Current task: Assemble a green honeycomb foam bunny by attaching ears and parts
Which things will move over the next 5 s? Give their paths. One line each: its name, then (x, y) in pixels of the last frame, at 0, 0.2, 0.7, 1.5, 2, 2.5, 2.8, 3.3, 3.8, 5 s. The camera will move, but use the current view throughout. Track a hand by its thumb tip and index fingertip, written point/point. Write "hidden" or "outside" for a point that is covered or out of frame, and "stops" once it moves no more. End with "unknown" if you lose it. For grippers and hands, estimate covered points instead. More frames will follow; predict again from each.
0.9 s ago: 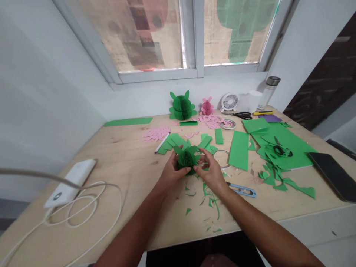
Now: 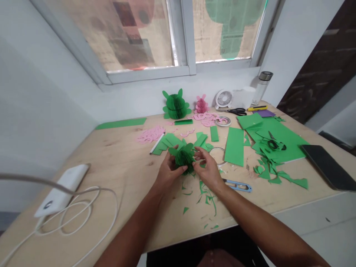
left hand: (189, 167)/(179, 146) (189, 167)/(180, 146) (190, 168)/(182, 147) (187, 167)/(182, 155) (187, 168)/(183, 154) stops
right hand: (194, 163)/(194, 148) (196, 161)/(194, 149) (197, 157)/(195, 158) (196, 159)/(194, 159) (195, 159)/(193, 155) (197, 159)/(194, 157) (197, 159)/(194, 154) (196, 160)/(194, 150) stops

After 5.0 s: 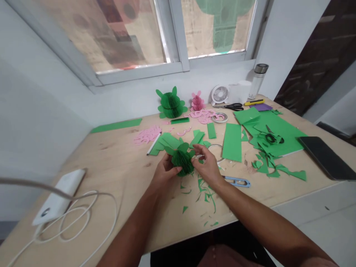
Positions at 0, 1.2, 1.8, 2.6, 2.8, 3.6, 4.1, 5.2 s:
right hand: (193, 159)/(192, 146) (191, 161)/(190, 147) (193, 160)/(190, 147) (193, 160)/(191, 148) (193, 159)/(191, 148) (192, 161)/(189, 149) (194, 161)/(189, 149) (203, 162)/(201, 159)

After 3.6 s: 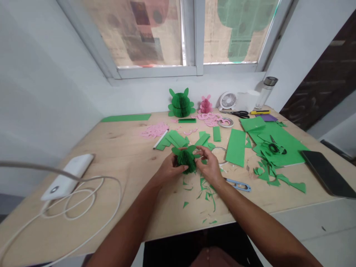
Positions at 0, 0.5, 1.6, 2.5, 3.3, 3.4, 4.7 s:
left hand: (189, 167)/(187, 150) (188, 167)/(187, 151) (188, 168)/(187, 151) (187, 166)/(186, 149) (191, 168)/(190, 154) (189, 167)/(189, 153) (178, 160)/(180, 149)
right hand: (197, 160)/(195, 148) (199, 160)/(196, 149) (206, 162)/(205, 160) (202, 159)/(201, 159) (199, 161)/(198, 161) (199, 160)/(198, 160) (200, 156)/(199, 158)

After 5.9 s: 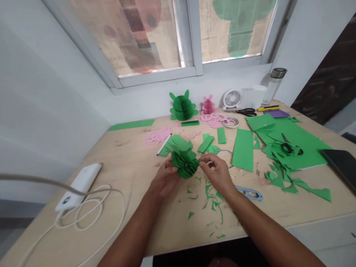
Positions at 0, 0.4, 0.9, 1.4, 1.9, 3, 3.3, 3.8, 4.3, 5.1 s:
right hand: (201, 163)/(199, 164) (199, 164)/(198, 163) (199, 164)/(199, 164) (200, 164)/(200, 164) (204, 160)/(206, 159) (202, 162)/(202, 155) (200, 163)/(200, 156) (202, 161)/(202, 158) (203, 163)/(200, 163) (203, 163)/(198, 163)

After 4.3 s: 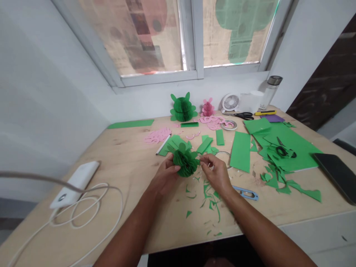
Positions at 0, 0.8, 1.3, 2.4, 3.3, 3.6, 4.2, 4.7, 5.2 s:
left hand: (182, 168)/(183, 156) (182, 168)/(184, 157) (181, 166)/(183, 154) (185, 168)/(187, 156) (186, 170)/(189, 158) (187, 169)/(189, 157) (187, 168)/(189, 152) (190, 170)/(189, 153) (193, 171)/(189, 153)
right hand: (202, 163)/(199, 163) (202, 163)/(198, 163) (201, 161)/(198, 159) (198, 165)/(198, 153) (200, 165)/(201, 152) stops

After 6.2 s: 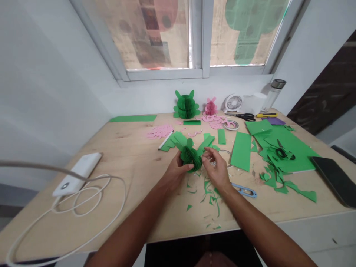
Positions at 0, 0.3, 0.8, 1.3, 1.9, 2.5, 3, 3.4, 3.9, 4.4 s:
left hand: (195, 166)/(191, 150) (197, 170)/(193, 149) (199, 172)/(194, 149) (198, 172)/(193, 149) (199, 173)/(194, 149) (197, 172)/(193, 148) (197, 170)/(194, 149) (196, 169)/(195, 154) stops
right hand: (204, 159)/(203, 149) (204, 158)/(203, 157) (205, 158)/(203, 159) (204, 159)/(202, 155) (202, 160)/(201, 153) (204, 160)/(203, 151) (203, 159)/(203, 152) (202, 160)/(201, 153) stops

